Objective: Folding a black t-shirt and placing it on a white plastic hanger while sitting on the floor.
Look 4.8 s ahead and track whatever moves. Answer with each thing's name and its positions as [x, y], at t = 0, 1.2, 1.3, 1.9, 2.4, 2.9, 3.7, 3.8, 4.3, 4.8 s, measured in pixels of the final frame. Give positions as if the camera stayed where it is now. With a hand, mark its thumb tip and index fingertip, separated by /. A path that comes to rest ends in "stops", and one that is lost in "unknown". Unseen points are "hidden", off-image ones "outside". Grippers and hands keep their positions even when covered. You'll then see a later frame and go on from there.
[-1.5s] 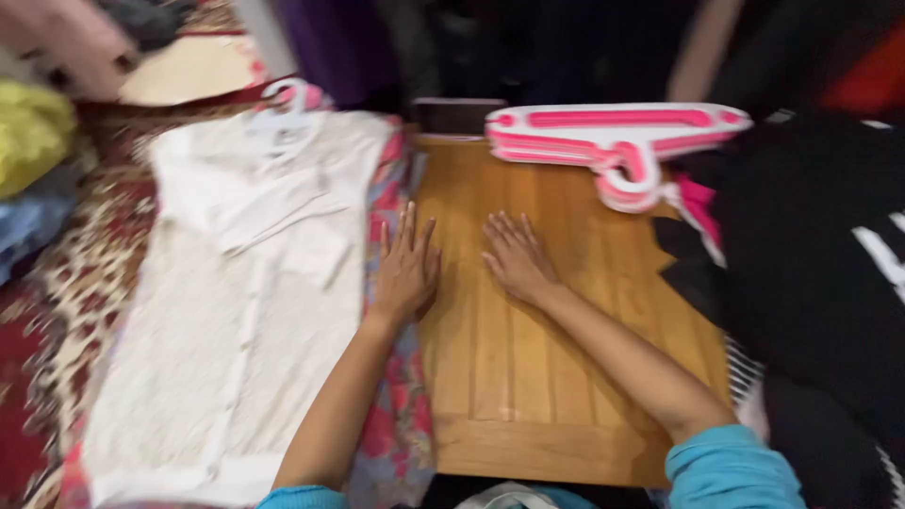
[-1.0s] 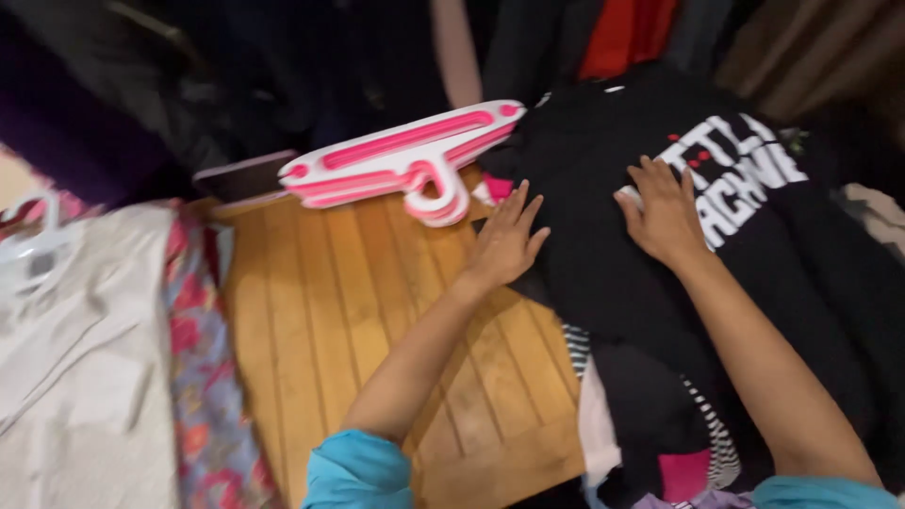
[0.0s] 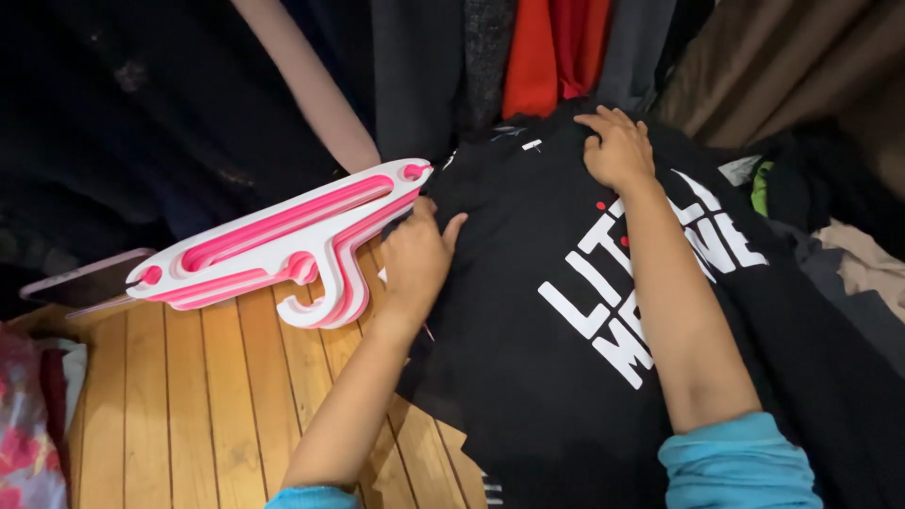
black printed t-shirt: [622, 318] [624, 380] [616, 415] outside outside outside outside outside outside outside
pink and lilac floral garment: [25, 424] [25, 424] [25, 424] [25, 424] [25, 424] [25, 424] [25, 424] [25, 424] [25, 424] outside
left hand: [463, 220]/[430, 214] [510, 318]/[509, 303] [493, 317]/[498, 306] outside/[215, 444] outside outside outside outside outside outside
right hand: [593, 139]/[575, 122] [620, 200]/[638, 199] [623, 213]/[640, 221] [492, 253]/[481, 242] [292, 325]/[274, 294] [298, 423]/[304, 377] [387, 381]/[395, 354] [393, 352]/[396, 337] [393, 433]/[405, 410] [253, 476]/[244, 450]

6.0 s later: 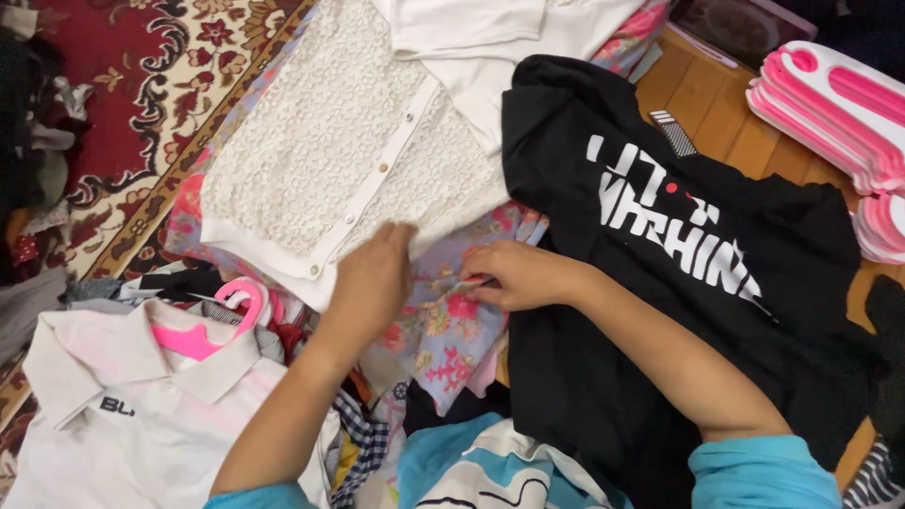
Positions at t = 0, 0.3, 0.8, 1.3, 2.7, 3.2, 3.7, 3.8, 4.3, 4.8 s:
black printed t-shirt: [672, 297] [672, 297] [672, 297] [665, 303] [675, 284] [695, 251] [696, 223] [695, 222] [684, 218] [666, 212]
white lace cardigan: [389, 127] [402, 99] [397, 104] stops
pink and lilac floral garment: [452, 304] [421, 294] [388, 308] [644, 30] stops
left hand: [405, 268]/[412, 244] [404, 205]/[424, 181] [429, 249]/[434, 227] [559, 269]/[530, 243] [639, 291]/[636, 242] [658, 344]/[648, 300] [656, 304]/[677, 264] [641, 276]/[667, 259] [669, 256]/[661, 269] [667, 245]/[645, 257]
right hand: [473, 297]/[466, 287] [406, 253]/[401, 239] [413, 231]/[421, 233] [684, 298]/[688, 270] [701, 326]/[728, 288] [661, 333]/[673, 309] [680, 273]/[694, 261] [665, 300]/[688, 264] [674, 291]/[692, 262] [854, 341]/[870, 312]

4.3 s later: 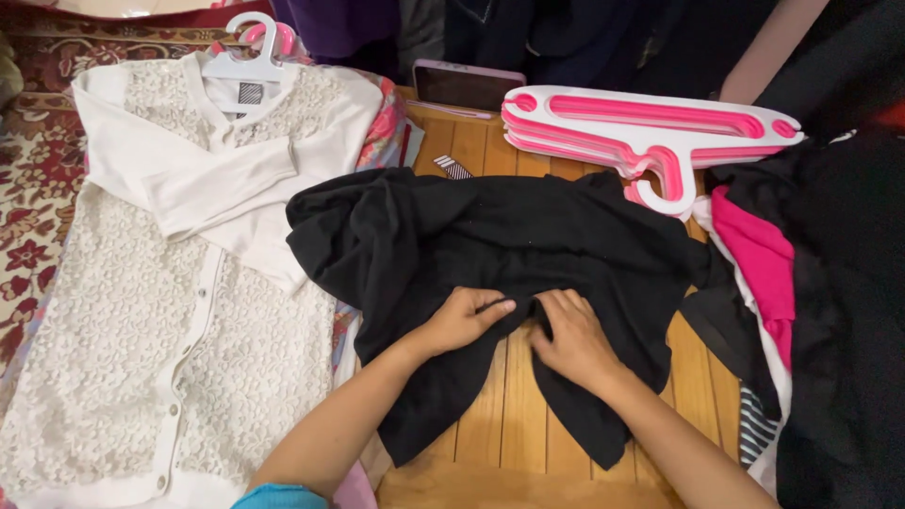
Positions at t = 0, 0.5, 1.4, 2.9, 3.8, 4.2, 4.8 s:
black printed t-shirt: [502, 269] [489, 267] [492, 272] [504, 286] [504, 313] [511, 308] [523, 320]
left hand: [508, 305]/[508, 319] [503, 295]/[490, 314] [518, 325]/[520, 318] [497, 316]/[496, 276] [456, 302]/[481, 266] [457, 306]/[485, 268] [485, 321]/[497, 315]
right hand: [531, 332]/[533, 299] [687, 309]/[687, 277] [532, 329]/[534, 333] [534, 356]/[512, 340] [624, 290]/[609, 273] [679, 321]/[667, 281] [646, 284]/[632, 242]

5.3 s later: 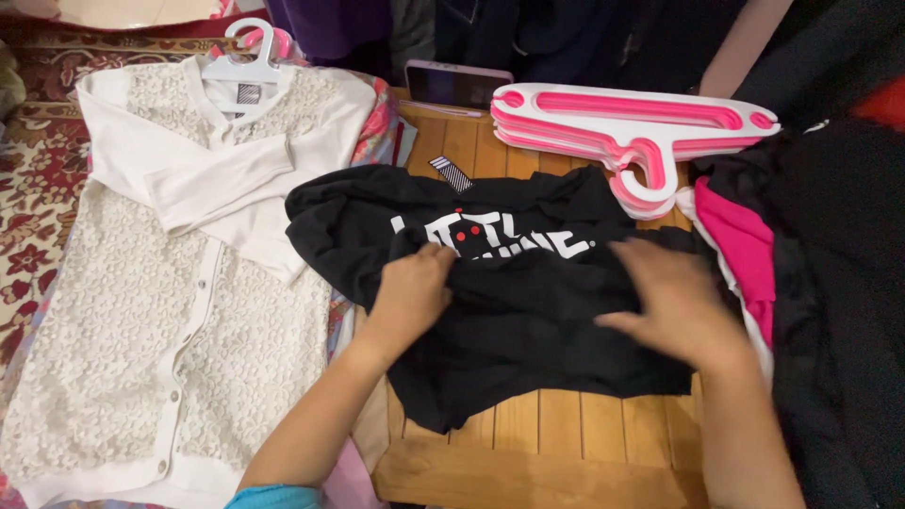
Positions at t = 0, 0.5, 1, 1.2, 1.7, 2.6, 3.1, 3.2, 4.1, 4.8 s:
black printed t-shirt: [509, 290] [506, 289] [505, 316] [510, 312] [532, 328] [532, 357] [527, 324] stops
white plastic hanger: [636, 127] [636, 127] [636, 127] [636, 127] [636, 127] [636, 127] [636, 127] [636, 127] [636, 127] [611, 187]
left hand: [437, 290]/[446, 267] [379, 269]/[381, 265] [494, 299]/[506, 274] [492, 321]/[501, 291] [506, 349]/[521, 282] [508, 417]/[509, 413] [419, 294]/[402, 252] [425, 302]/[413, 251] [452, 272]/[459, 237] [453, 272]/[463, 235]
right hand: [602, 322]/[613, 247] [578, 322]/[575, 284] [548, 337]/[535, 271] [556, 302]/[548, 269] [579, 291]/[596, 274] [575, 372]/[564, 352] [615, 302]/[621, 265] [597, 300]/[600, 264] [639, 214]/[660, 184] [587, 249]/[599, 250]

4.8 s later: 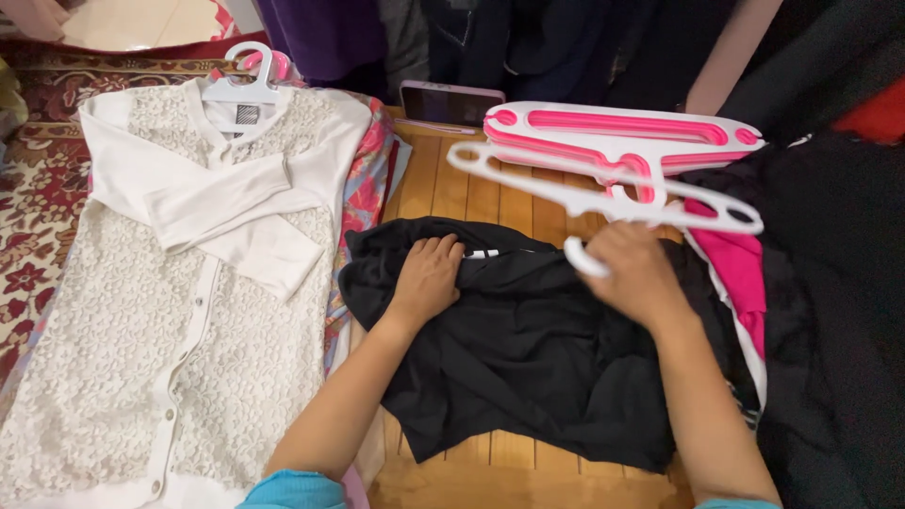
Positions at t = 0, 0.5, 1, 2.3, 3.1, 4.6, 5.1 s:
black printed t-shirt: [523, 339] [522, 347] [512, 311] [519, 337] [537, 318] [539, 341] [537, 332]
white plastic hanger: [605, 201] [565, 272] [533, 359] [539, 311] [578, 293] [653, 322] [638, 304]
left hand: [451, 286]/[461, 249] [455, 285]/[460, 249] [460, 280]/[456, 250] [464, 289]/[510, 243] [426, 233]/[441, 215] [441, 246]/[455, 239] [423, 227]/[397, 198]
right hand: [584, 261]/[595, 262] [569, 304]/[567, 259] [586, 325]/[588, 352] [560, 305]/[576, 279] [606, 288]/[603, 248] [637, 275]/[610, 232] [628, 261]/[619, 225]

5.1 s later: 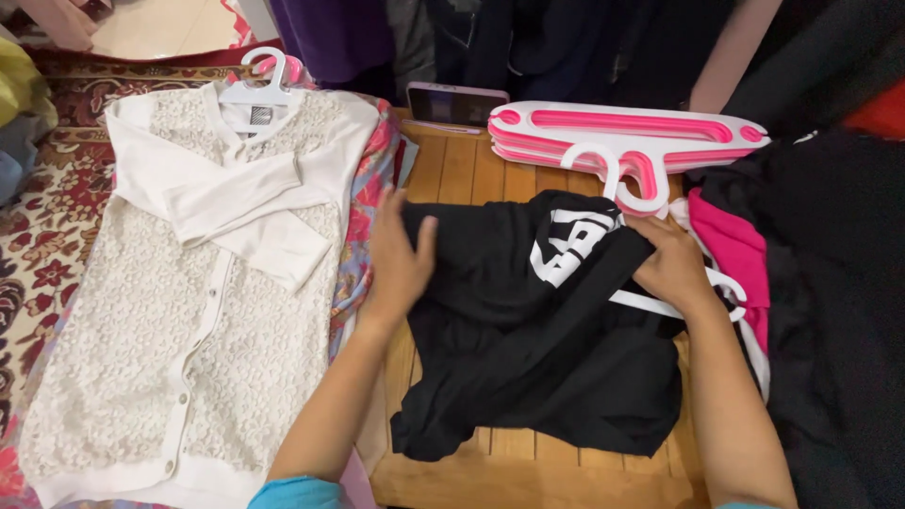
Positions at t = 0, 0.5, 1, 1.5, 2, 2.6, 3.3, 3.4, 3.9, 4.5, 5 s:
black printed t-shirt: [537, 325] [533, 326] [522, 329] [492, 303] [484, 301] [472, 312] [491, 346] [499, 354] [499, 333] [516, 320] [517, 318]
white plastic hanger: [636, 297] [623, 301] [532, 201] [398, 177] [405, 178] [422, 195] [448, 219] [457, 227] [557, 198] [616, 184] [601, 173]
left hand: [427, 220]/[402, 192] [400, 268]/[377, 220] [440, 273]/[421, 255] [356, 249]/[330, 255] [360, 251]/[337, 249] [358, 244]/[336, 242] [367, 256]/[345, 238] [370, 260]/[350, 241] [369, 244]/[334, 194] [279, 268]/[293, 237] [213, 216]/[197, 217]
right hand: [629, 257]/[621, 221] [608, 258]/[610, 225] [609, 259]/[600, 237] [692, 330]/[681, 292] [521, 298]/[521, 284] [542, 290]/[559, 257] [548, 277]/[554, 246] [537, 251]/[546, 203] [643, 234]/[641, 213] [700, 225]/[700, 207] [687, 212]/[693, 198]

